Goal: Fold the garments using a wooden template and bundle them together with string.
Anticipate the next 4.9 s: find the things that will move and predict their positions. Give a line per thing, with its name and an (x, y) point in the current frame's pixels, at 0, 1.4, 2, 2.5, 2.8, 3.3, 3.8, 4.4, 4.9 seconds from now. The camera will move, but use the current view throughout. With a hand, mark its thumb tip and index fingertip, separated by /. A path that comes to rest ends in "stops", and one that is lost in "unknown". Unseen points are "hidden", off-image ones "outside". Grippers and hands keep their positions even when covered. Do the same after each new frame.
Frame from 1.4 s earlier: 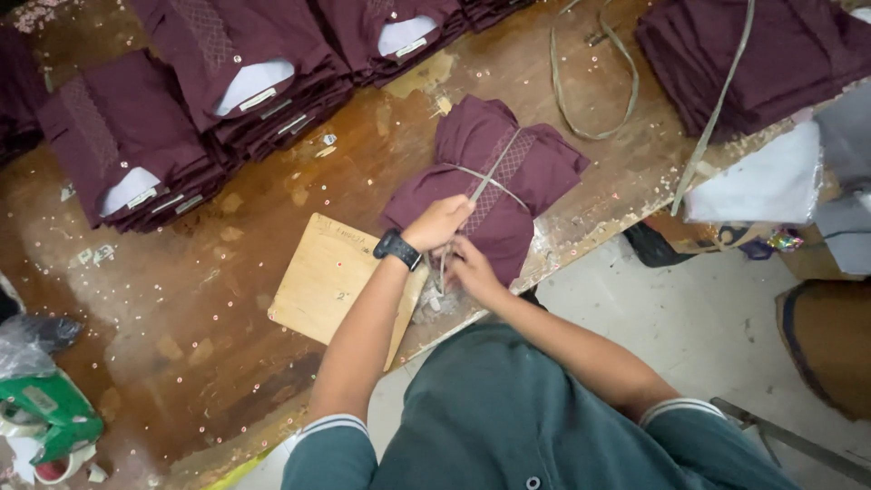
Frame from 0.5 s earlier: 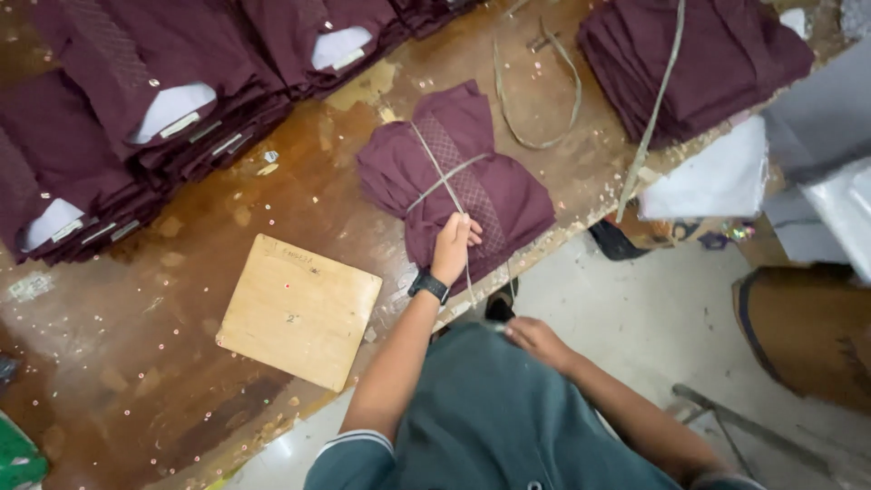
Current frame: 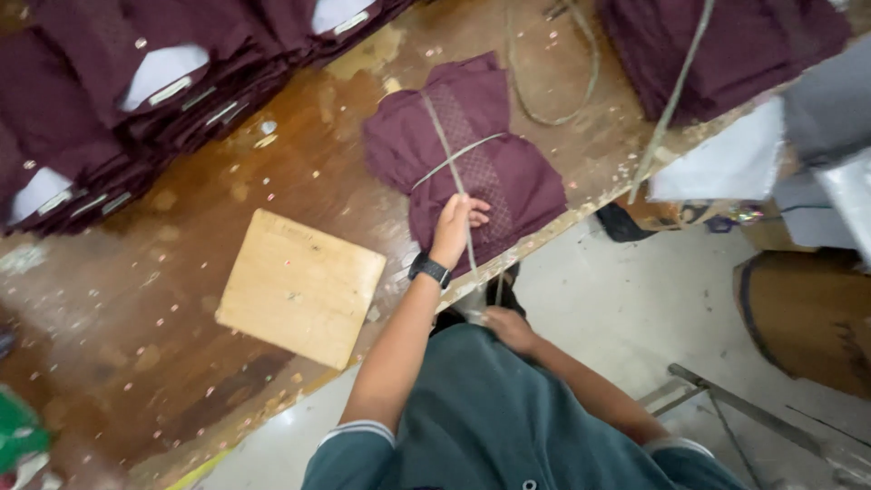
beige tying string: (453, 166) (463, 147) (460, 145) (462, 150) (462, 157) stops
left hand: (465, 199)/(477, 201) (463, 168)/(456, 162) (462, 165)/(457, 163) (476, 157)/(466, 166) (473, 158)/(464, 167) (470, 163)/(462, 171) stops
right hand: (480, 316)/(477, 319) (455, 140)/(459, 139) (455, 135)/(458, 135) (454, 134)/(458, 134) (481, 132)/(476, 127) (476, 163)/(463, 151) (475, 161)/(466, 150) (479, 166)/(481, 165) (474, 164)/(479, 161)

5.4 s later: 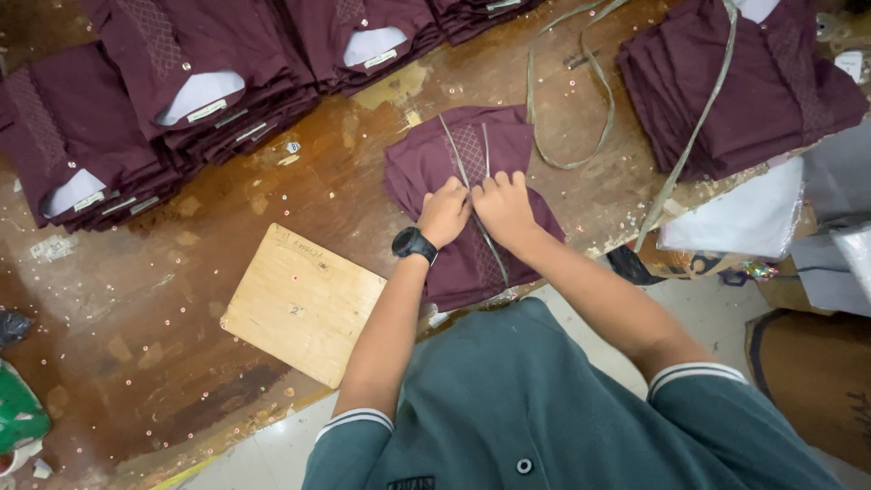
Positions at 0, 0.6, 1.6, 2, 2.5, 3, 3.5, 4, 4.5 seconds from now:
left hand: (471, 202)/(468, 204) (475, 207)/(466, 207) (497, 249)/(492, 246) (486, 215)/(481, 208) (492, 204)/(485, 208) (479, 178)/(483, 173) (476, 187)/(478, 186) (477, 197)/(470, 197) (473, 191)/(463, 191)
right hand: (482, 198)/(484, 200) (478, 208)/(487, 208) (447, 157)/(450, 157) (451, 161)/(460, 166) (490, 212)/(482, 180) (488, 210)/(481, 211) (526, 227)/(513, 236) (537, 144)/(526, 154) (466, 211)/(472, 186)

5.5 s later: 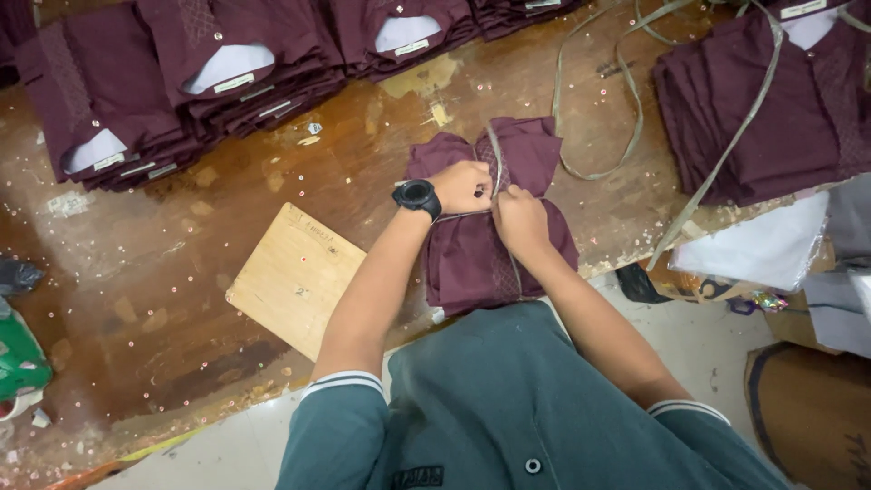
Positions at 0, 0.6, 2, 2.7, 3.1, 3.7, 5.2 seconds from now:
left hand: (492, 202)/(484, 199) (493, 193)/(486, 191) (494, 179)/(489, 180) (493, 184)/(485, 184) (498, 186)/(492, 185) (488, 190)/(487, 188) (492, 191)/(487, 188)
right hand: (496, 207)/(503, 208) (520, 189)/(513, 189) (469, 112)/(486, 123) (525, 204)/(525, 205) (531, 245)/(526, 246) (573, 183)/(569, 183) (573, 158)/(588, 152)

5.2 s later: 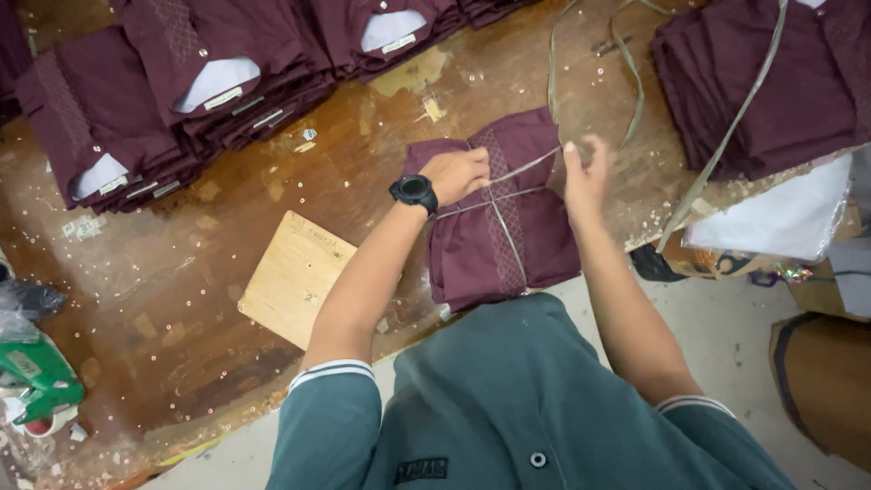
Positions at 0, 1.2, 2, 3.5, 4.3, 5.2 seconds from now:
left hand: (489, 185)/(484, 182) (487, 185)/(481, 183) (487, 159)/(492, 135) (483, 193)/(487, 196) (481, 197)/(476, 201) (486, 202)/(479, 204)
right hand: (570, 145)/(585, 138) (480, 197)/(494, 198) (520, 215)/(517, 219) (506, 167)/(509, 163) (491, 200)/(487, 194) (493, 205)/(490, 203)

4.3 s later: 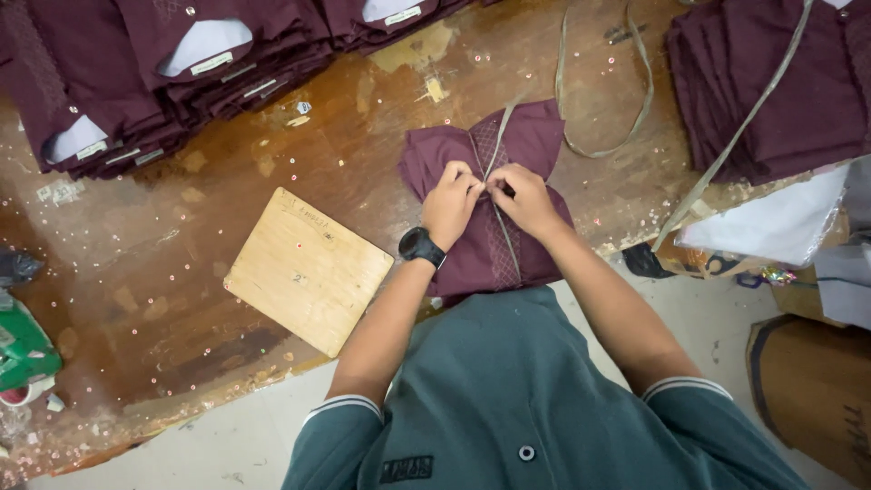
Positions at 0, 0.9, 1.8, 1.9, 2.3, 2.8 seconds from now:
left hand: (481, 185)/(477, 189) (486, 191)/(478, 192) (470, 188)/(484, 167) (468, 183)/(481, 170) (464, 205)/(467, 202) (453, 201)/(459, 199)
right hand: (491, 188)/(488, 182) (493, 194)/(491, 192) (533, 202)/(531, 194) (538, 198)/(536, 180) (543, 204)/(542, 192) (537, 207)/(534, 195)

